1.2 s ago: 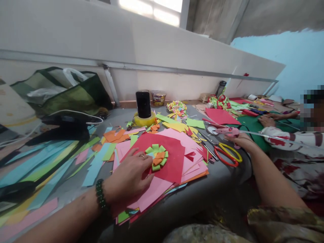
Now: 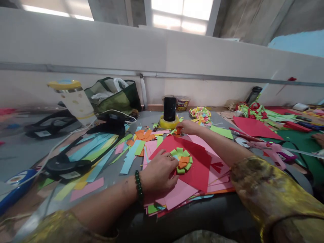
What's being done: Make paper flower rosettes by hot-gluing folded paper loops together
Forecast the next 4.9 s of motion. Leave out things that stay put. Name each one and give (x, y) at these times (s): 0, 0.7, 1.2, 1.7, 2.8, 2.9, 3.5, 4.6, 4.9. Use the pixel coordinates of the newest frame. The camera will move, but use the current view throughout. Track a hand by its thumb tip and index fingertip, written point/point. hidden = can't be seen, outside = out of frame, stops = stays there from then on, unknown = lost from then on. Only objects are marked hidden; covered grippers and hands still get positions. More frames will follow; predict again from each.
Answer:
orange folded paper loop: (179, 130) (182, 154) stops
right hand: (181, 130)/(176, 131) (181, 151)/(181, 154) (181, 151)/(179, 152) (181, 151)/(179, 152) (185, 143)/(182, 141) (184, 146)/(181, 141) (181, 155)/(175, 142) (180, 153)/(178, 147) (182, 144)/(183, 149)

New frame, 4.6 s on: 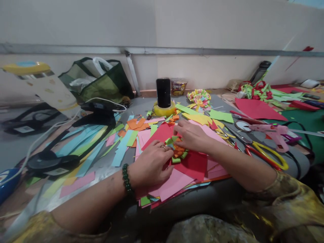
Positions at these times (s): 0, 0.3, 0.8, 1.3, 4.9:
left hand: (172, 163)/(168, 167) (166, 160)/(166, 166) (159, 154)/(164, 160) (163, 158)/(169, 160) (162, 157)/(169, 161)
right hand: (175, 141)/(174, 135) (178, 132)/(179, 137) (180, 134)/(190, 143) (180, 137)/(192, 140) unknown

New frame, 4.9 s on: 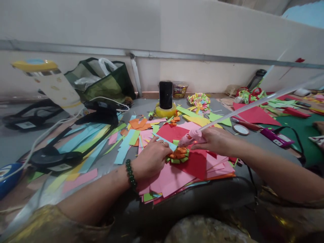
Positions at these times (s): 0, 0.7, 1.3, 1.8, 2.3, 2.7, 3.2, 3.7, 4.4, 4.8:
pink hot glue gun: hidden (193, 139) (193, 139) (192, 137) (210, 132) (269, 118) (272, 136) stops
orange folded paper loop: hidden hidden hidden hidden hidden hidden hidden hidden (178, 112) (179, 130)

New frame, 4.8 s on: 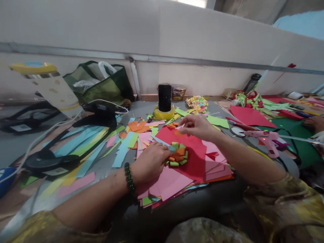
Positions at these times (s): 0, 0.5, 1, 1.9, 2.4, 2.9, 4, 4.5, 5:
orange folded paper loop: (178, 133) (176, 149) (177, 150) (177, 148) (177, 148) (176, 147) hidden hidden hidden
right hand: (177, 129)/(179, 126) (176, 147)/(175, 142) (176, 147)/(174, 144) (175, 147)/(173, 144) (181, 139)/(175, 140) (182, 148)/(174, 155) (177, 149)/(174, 153) (176, 148)/(172, 152) (179, 147)/(177, 153)

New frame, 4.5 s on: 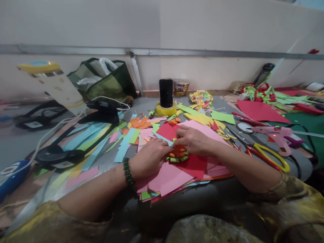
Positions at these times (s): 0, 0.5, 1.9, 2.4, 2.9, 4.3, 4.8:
green and orange paper rosette: (178, 151) (176, 150) (178, 144) (193, 139) (155, 99) (175, 112) (173, 108)
left hand: (162, 155)/(169, 156) (161, 153)/(170, 156) (169, 145)/(170, 140) (180, 139)/(180, 135) (152, 98)/(153, 101) (178, 121)/(173, 116) (176, 120)/(171, 116)
right hand: (177, 144)/(173, 148) (180, 143)/(178, 149) (177, 132)/(173, 126) (197, 98)/(176, 127) (196, 104)/(196, 110) unknown

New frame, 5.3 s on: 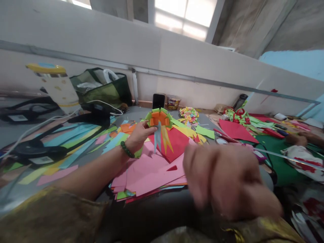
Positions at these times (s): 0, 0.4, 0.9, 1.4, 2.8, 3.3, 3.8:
green and orange paper rosette: (159, 119) (162, 122) (152, 116) (142, 110) (163, 144) stops
left hand: (160, 129)/(159, 124) (162, 133)/(162, 127) (154, 124)/(151, 120) (145, 119)/(141, 113) (166, 135)/(166, 135) unknown
right hand: (202, 150)/(197, 162) (163, 126)/(166, 115) (164, 120)/(172, 136) (200, 101)/(196, 113) (175, 119)/(175, 117) (207, 104)/(205, 101) (196, 119)/(197, 121)

